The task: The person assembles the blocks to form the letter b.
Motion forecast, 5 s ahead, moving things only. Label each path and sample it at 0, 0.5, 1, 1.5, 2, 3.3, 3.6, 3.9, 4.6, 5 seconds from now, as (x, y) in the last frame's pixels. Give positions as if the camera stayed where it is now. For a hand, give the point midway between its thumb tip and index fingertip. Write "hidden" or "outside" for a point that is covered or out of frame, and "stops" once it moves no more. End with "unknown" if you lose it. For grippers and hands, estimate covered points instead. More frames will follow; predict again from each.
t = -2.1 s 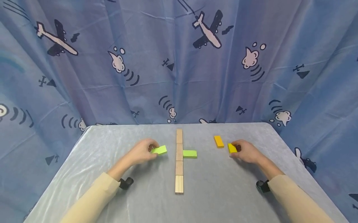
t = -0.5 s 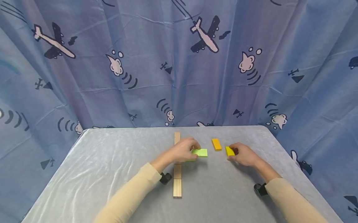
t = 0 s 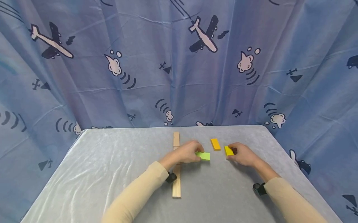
yellow block: (229, 151) (229, 151) (229, 151) (229, 151) (228, 153) (216, 163) (213, 167) (212, 170) (210, 173) (208, 173)
left hand: (207, 156) (207, 157) (206, 158) (205, 157) (198, 152) (181, 163) (181, 164) stops
right hand: (233, 152) (233, 152) (233, 152) (233, 152) (232, 155) (220, 164) (217, 168) (215, 171) (213, 176) (211, 175)

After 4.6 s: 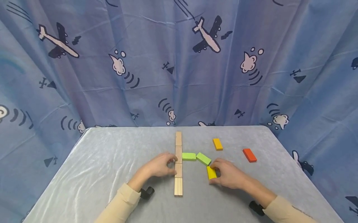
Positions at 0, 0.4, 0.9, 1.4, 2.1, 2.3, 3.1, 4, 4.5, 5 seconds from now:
red block: (249, 155) (249, 155) (249, 155) (249, 155) (249, 155) (248, 154) (249, 154) (245, 154) (236, 158) (225, 162)
right hand: (215, 175) (213, 174) (217, 168) (231, 158) (251, 151) (252, 152) (253, 154) (250, 156) (240, 160) (230, 164)

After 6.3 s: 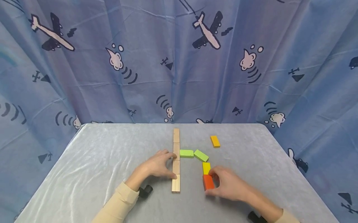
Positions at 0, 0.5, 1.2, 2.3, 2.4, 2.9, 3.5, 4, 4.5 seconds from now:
red block: (209, 183) (209, 189) (209, 191) (206, 185) stops
right hand: (212, 183) (212, 190) (212, 191) (210, 189) (211, 188) (217, 168) (223, 147) (224, 140) (221, 142)

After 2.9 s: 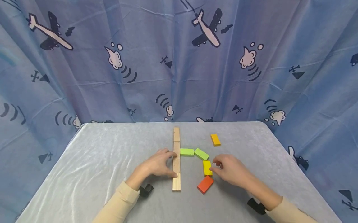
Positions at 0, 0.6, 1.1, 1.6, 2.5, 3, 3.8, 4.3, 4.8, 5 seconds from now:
orange block: (215, 140) (215, 140) (215, 140) (215, 139) (215, 142) (212, 145) (201, 155) (195, 166) (191, 178) (190, 181)
right hand: (218, 167) (223, 145) (224, 139) (221, 140) (222, 143) (220, 146) (209, 156) (202, 168) (198, 179) (197, 182)

